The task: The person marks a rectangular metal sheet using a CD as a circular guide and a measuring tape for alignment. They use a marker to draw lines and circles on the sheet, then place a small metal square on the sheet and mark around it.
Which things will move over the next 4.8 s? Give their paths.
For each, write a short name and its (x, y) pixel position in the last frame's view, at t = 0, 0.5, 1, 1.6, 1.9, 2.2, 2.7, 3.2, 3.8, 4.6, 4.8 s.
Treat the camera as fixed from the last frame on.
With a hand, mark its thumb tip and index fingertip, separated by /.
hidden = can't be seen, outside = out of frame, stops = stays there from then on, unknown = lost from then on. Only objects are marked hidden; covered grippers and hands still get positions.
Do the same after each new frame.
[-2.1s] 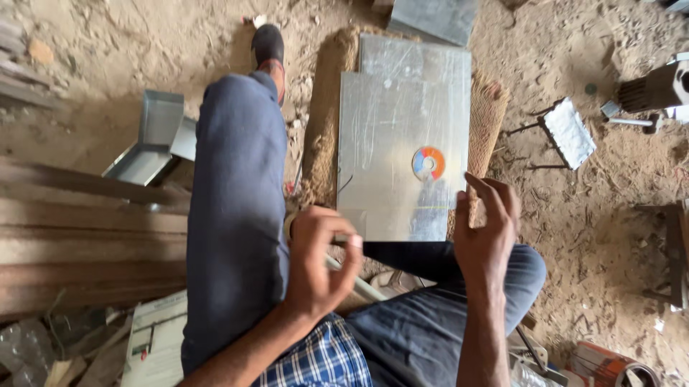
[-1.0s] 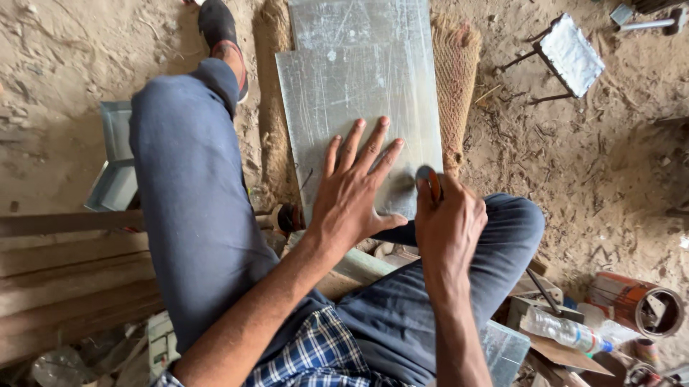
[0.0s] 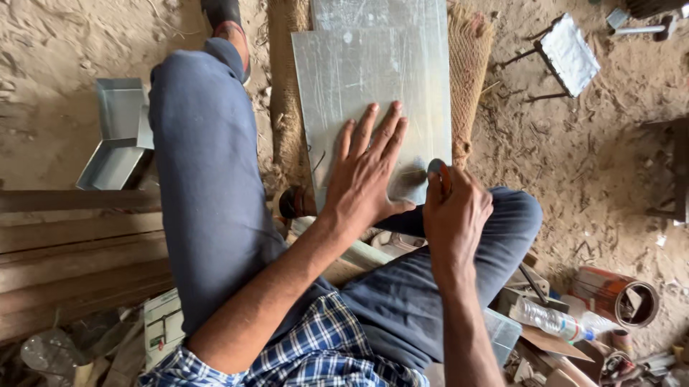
small orange and blue disc (CD): (439, 176) (455, 172) (454, 164) (455, 161) (451, 159) (449, 159) (451, 159) (494, 184) (468, 167) (478, 158) (480, 160)
rectangular metal sheet: (366, 118) (366, 118) (366, 118) (366, 118) (366, 118) (366, 118) (366, 118) (366, 118) (314, 112) (340, 106) (360, 104)
small metal square: (332, 191) (332, 191) (332, 191) (332, 191) (332, 191) (332, 191) (332, 191) (332, 191) (293, 190) (314, 177) (318, 175)
left hand: (408, 216)/(394, 117) (415, 212)/(405, 120) (419, 207)/(410, 119) (422, 205)/(410, 116) (421, 204)/(407, 113) (421, 202)/(406, 111) (424, 202)/(408, 113) (335, 169)/(309, 120) (272, 191)/(267, 169) (301, 185)/(304, 194) (314, 174)/(326, 178)
right hand: (435, 173)/(446, 182) (452, 167)/(450, 184) (448, 160)/(448, 157) (447, 155)/(452, 161) (444, 152)/(451, 164) (441, 152)/(449, 163) (443, 152)/(451, 166) (491, 177)/(486, 178) (467, 166)/(466, 164) (481, 159)/(469, 166) (476, 154)/(473, 158)

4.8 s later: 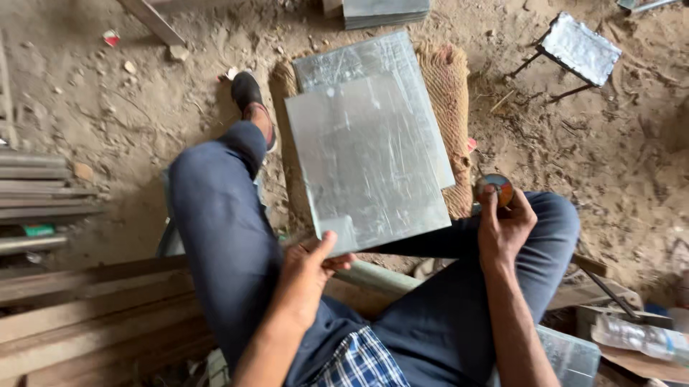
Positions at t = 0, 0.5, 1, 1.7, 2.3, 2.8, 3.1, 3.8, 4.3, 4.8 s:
small orange and blue disc (CD): (494, 190) (507, 191) (446, 165) (439, 175) stops
rectangular metal sheet: (366, 163) (366, 138) (367, 142) (354, 142) stops
small metal square: (338, 233) (308, 183) (337, 213) stops
thin yellow elastic band: hidden (406, 210) (398, 221) (388, 236) (355, 267) (361, 270) (363, 261) (358, 252) (367, 241) (375, 228)
left hand: (331, 233)/(344, 235) (291, 183)/(305, 195) (334, 214)/(341, 223) (308, 233)/(334, 229) (367, 261)/(367, 257) (374, 264)/(376, 262) (369, 260)/(369, 259) (352, 247)/(351, 249) (337, 244)/(338, 242) (324, 240)/(323, 240)
right hand: (487, 185)/(487, 189) (503, 189)/(534, 175) (440, 175)/(459, 156) (406, 237)/(408, 233) (385, 261)/(383, 251) (381, 266)/(377, 249) (388, 252)/(385, 244) (392, 246)/(391, 241) (429, 225)/(433, 227) (445, 211)/(448, 212)

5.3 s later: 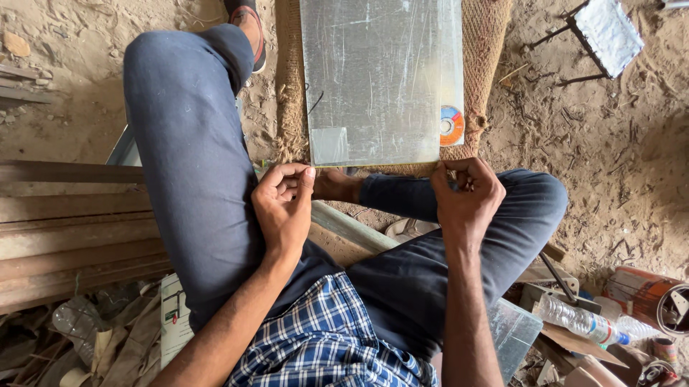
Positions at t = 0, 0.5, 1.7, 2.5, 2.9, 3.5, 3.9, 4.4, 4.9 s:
thin yellow elastic band: (376, 164) (377, 165) (392, 153) (395, 105) (394, 85) (375, 77) (374, 75) (381, 79) (382, 80)
left hand: (312, 169)/(311, 171) (314, 170)/(313, 170) (264, 148)/(265, 148) (259, 68)/(264, 73) outside outside outside outside outside
right hand: (443, 166)/(448, 169) (444, 166)/(448, 169) (507, 160)/(505, 166) (544, 139)/(529, 144) (466, 177)/(467, 180) (450, 186)/(451, 190) (453, 179)/(453, 190) stops

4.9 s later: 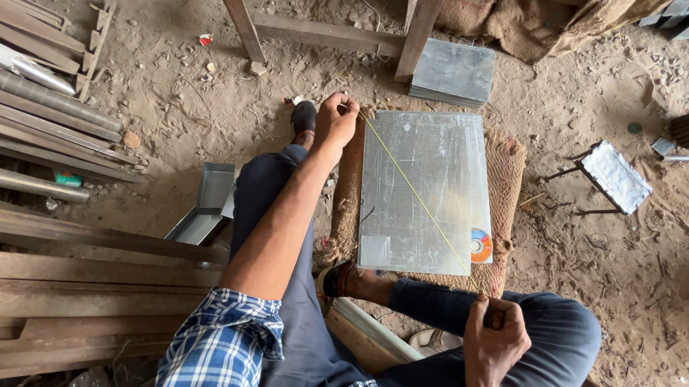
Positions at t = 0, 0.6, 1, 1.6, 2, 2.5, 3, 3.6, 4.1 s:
left hand: (355, 104)/(352, 108) (351, 124)/(358, 123) (351, 123)/(358, 126) (359, 122)/(363, 128) (357, 99)/(357, 104) (352, 118)/(355, 121) (363, 106)/(363, 112) stops

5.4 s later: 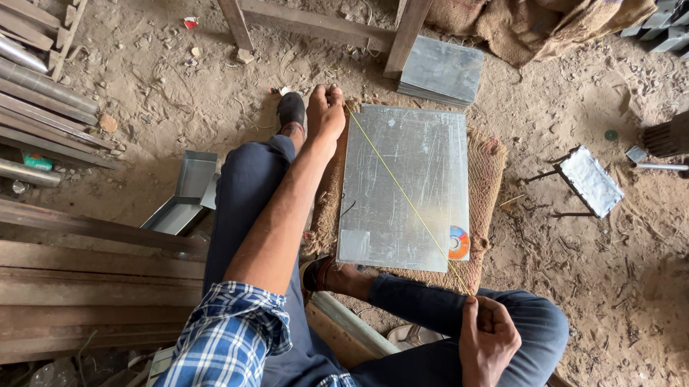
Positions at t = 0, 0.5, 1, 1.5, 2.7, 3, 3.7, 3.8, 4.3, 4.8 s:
thin yellow elastic band: (407, 199) (407, 200) (403, 195) (398, 193) (400, 198) (386, 193) (394, 200) (405, 217) (493, 261) (414, 273)
left hand: (338, 87)/(338, 92) (335, 85)/(336, 92) (335, 86)/(334, 90) (332, 83)/(331, 87) (334, 85)/(331, 90) (332, 96)/(329, 101) (326, 105)/(323, 110) (331, 144)/(326, 149) (410, 250)/(407, 250) (401, 267)/(398, 268)
right hand: (472, 299)/(475, 301) (473, 300)/(476, 300) (471, 303)/(474, 304) (465, 302)/(465, 307) (457, 298)/(461, 298) (454, 297)/(453, 301) (466, 299)/(464, 298) (486, 297)/(484, 295) (551, 174)/(545, 176) (424, 272)/(427, 270)

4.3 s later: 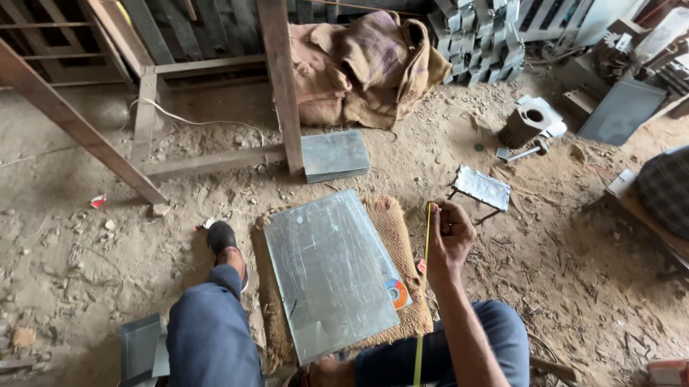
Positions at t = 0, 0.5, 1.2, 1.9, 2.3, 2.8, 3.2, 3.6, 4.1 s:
thin yellow elastic band: (423, 296) (371, 340) (368, 333) (377, 334) (380, 332) (341, 316) (301, 300) hidden hidden
left hand: (350, 323)/(348, 325) (357, 340)/(357, 342) (359, 338)/(358, 340) (353, 338)/(355, 338) (360, 341)/(362, 343) (376, 351)/(374, 347) (294, 354)/(269, 307) (295, 374)/(294, 356) (299, 386)/(302, 358)
right hand: (432, 206)/(430, 208) (380, 334)/(382, 330) (376, 334)/(379, 334) (402, 319)/(402, 343) (401, 319)/(404, 351) (390, 325)/(392, 352) (402, 316)/(390, 326) (361, 352)/(360, 319) (324, 374)/(311, 325)

